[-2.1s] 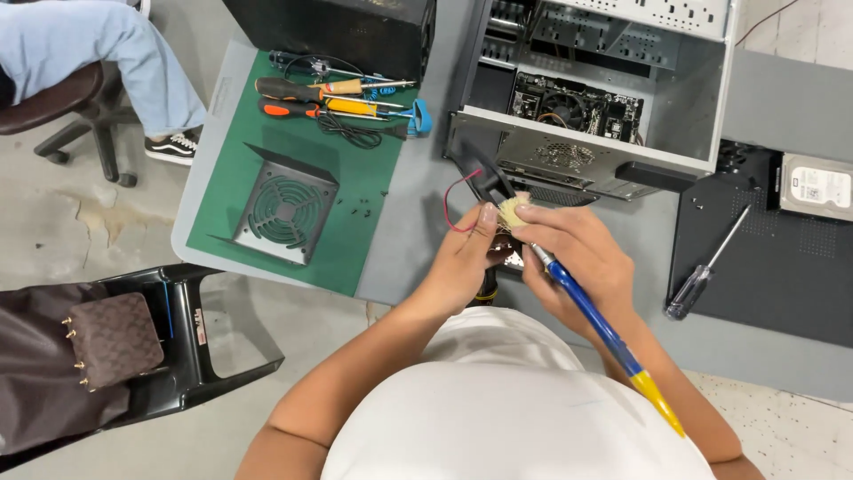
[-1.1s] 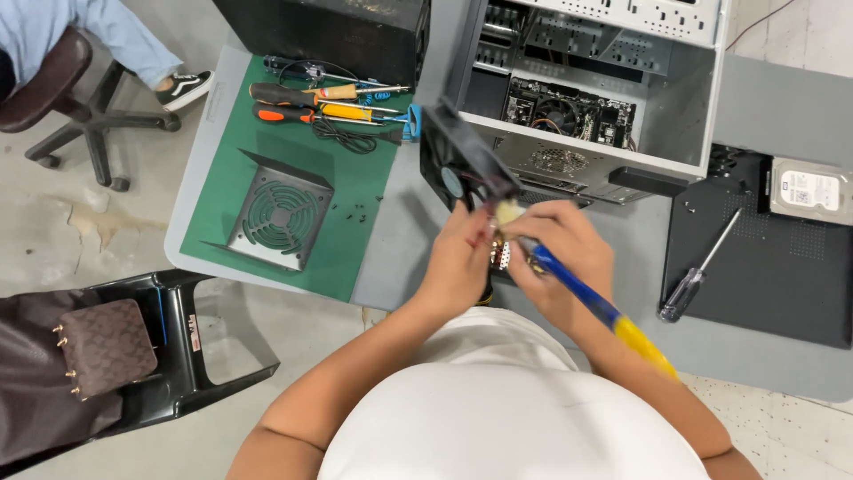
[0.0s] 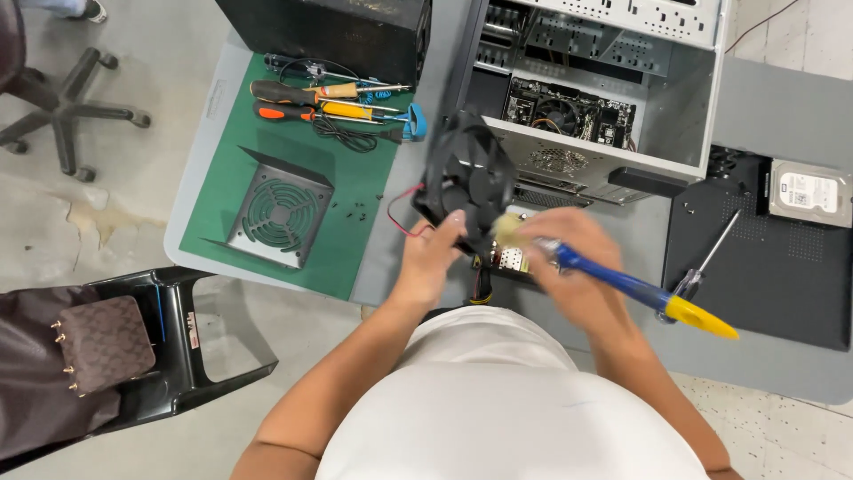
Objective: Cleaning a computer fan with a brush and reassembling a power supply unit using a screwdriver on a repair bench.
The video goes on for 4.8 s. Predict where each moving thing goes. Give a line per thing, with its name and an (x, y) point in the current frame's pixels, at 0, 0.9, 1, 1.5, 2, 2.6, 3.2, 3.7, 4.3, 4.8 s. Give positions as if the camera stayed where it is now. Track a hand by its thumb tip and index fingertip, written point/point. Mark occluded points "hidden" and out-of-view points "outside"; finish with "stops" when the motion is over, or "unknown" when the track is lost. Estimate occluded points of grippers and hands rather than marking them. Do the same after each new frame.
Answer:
black computer fan: (468, 180) (249, 203) (254, 206) (263, 199) (280, 197) stops
blue and yellow paintbrush: (616, 279) (650, 279) (645, 281) (613, 305) (612, 338) (680, 351) (667, 331) (644, 316) (636, 316) (636, 316)
open power supply unit: (522, 237) (522, 237) (522, 237) (522, 237) (522, 237) (522, 237) (589, 270) (594, 294) (602, 296) (588, 298)
long screwdriver with clear dark handle: (698, 269) (698, 269) (698, 269) (698, 269) (698, 269) (698, 269) (698, 269) (698, 269) (700, 270) (737, 286)
left hand: (460, 215)/(460, 224) (226, 208)/(233, 211) (224, 207)/(231, 208) (246, 200)/(241, 213) (311, 222)/(272, 201) (473, 238)/(479, 238) (548, 201)/(538, 221) (544, 233)/(537, 237) (539, 288)/(539, 267) (533, 296)/(525, 278)
right hand: (525, 245)/(521, 237) (582, 264)/(579, 257) (581, 264)/(576, 257) (559, 293)/(557, 282) (603, 317)/(584, 326) (665, 335)/(660, 329) (652, 334)/(651, 318) (651, 333)/(639, 313) (683, 306)/(716, 296) (757, 322)/(770, 324)

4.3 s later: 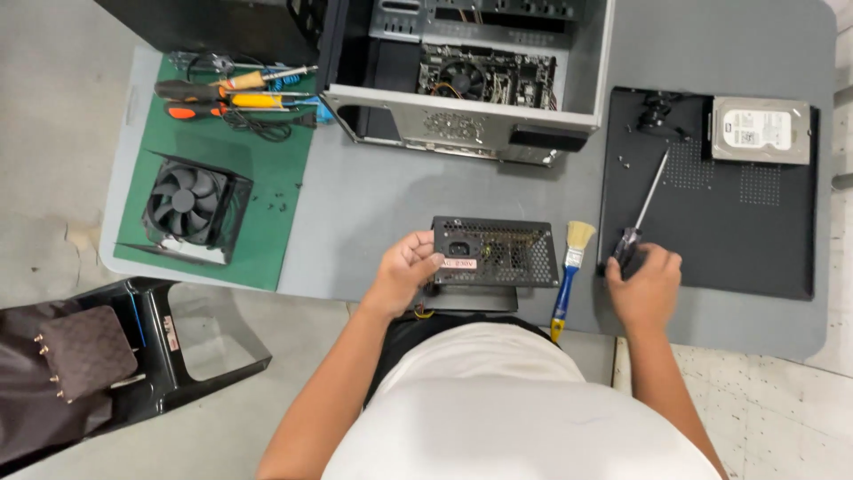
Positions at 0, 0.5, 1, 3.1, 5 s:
open power supply unit: (490, 259) (481, 264) (470, 260) (395, 243) (395, 243)
long screwdriver with clear dark handle: (637, 224) (679, 237) (707, 228) (458, 145) (419, 154)
left hand: (442, 257)/(444, 236) (426, 266)/(427, 249) (425, 269)/(434, 219) (419, 162)/(445, 132) (413, 181)/(411, 163)
right hand: (614, 264)/(646, 250) (691, 274)/(707, 274) (812, 231)/(792, 210) (441, 87)/(470, 53) (366, 111)/(450, 67)

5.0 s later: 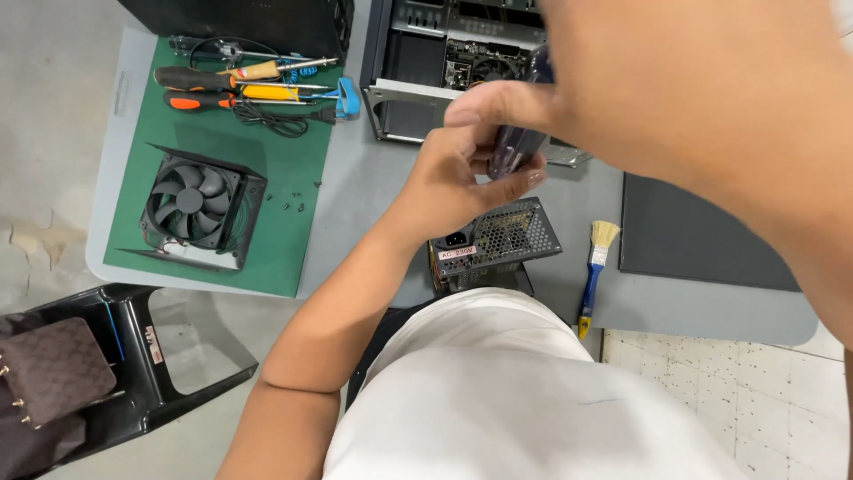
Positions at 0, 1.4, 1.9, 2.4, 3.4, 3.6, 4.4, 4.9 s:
long screwdriver with clear dark handle: (513, 149) (534, 147) (518, 153) (517, 147) (545, 136) (537, 144) (650, 163) (727, 186)
left hand: (539, 179)/(532, 160) (547, 187)/(548, 150) (544, 184)/(547, 152) (541, 182)/(543, 141) (537, 184)/(540, 128) (535, 185)/(537, 136) (473, 228)/(466, 232) (458, 237)/(468, 235)
right hand: (495, 102)/(619, 57) (578, 114)/(578, 113) (567, 143)/(542, 94) (587, 109)/(532, 94) (545, 166)/(503, 59) (514, 95)/(618, 58) (710, 106)/(688, 118) (683, 157)/(710, 141)

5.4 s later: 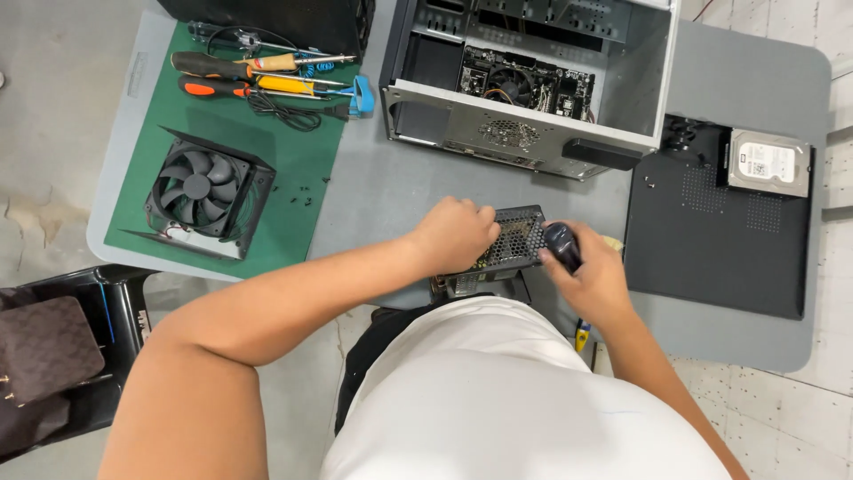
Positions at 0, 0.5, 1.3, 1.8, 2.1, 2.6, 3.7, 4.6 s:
long screwdriver with clear dark handle: (561, 247) (556, 287) (570, 292) (573, 291) (577, 286) (765, 227) (531, 177) (476, 172)
left hand: (482, 235)/(476, 234) (476, 247)/(470, 244) (491, 244)/(485, 242) (493, 228)/(480, 224) (397, 186)/(389, 186) (408, 216)/(418, 237) (442, 253)/(441, 246) (444, 259)/(439, 258)
right hand: (538, 253)/(556, 227) (535, 283)/(542, 270) (545, 288)/(553, 277) (546, 286)/(552, 276) (551, 287)/(554, 274) (739, 190)/(776, 168) (531, 164)/(520, 151) (485, 167)/(508, 104)

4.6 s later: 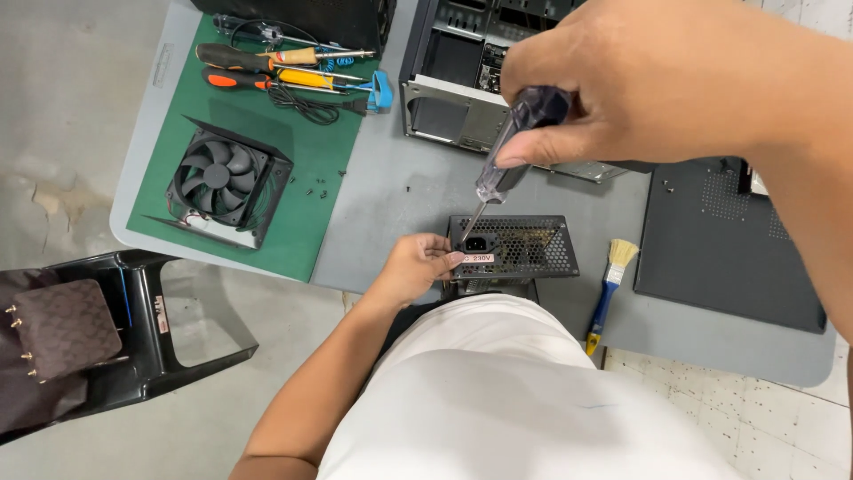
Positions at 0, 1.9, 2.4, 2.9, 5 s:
long screwdriver with clear dark handle: (504, 167) (480, 143) (471, 148) (504, 168) (474, 148)
left hand: (460, 256)/(456, 255) (511, 167)/(511, 124) (515, 186)/(519, 164) (526, 198)/(518, 146) (516, 193)/(518, 171)

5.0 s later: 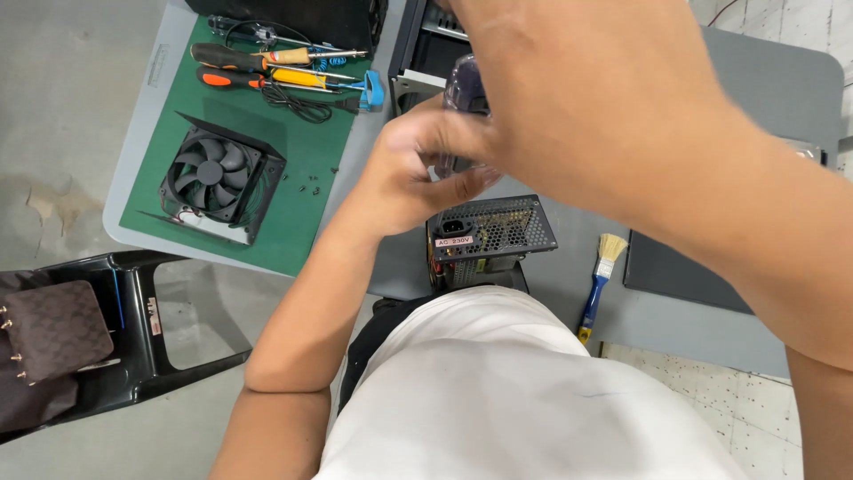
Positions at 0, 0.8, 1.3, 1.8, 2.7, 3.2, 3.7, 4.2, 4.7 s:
long screwdriver with clear dark handle: (456, 127) (454, 133) (458, 127) (442, 128) (589, 160) (680, 235) (699, 260) (686, 251) (686, 251)
left hand: (497, 170)/(499, 149) (484, 155)/(488, 116) (483, 170)/(470, 132) (488, 181)/(493, 110) (439, 228)/(441, 226) (428, 210)/(431, 211) (435, 222)/(429, 224) (438, 226)/(429, 222) (387, 172)/(376, 183)

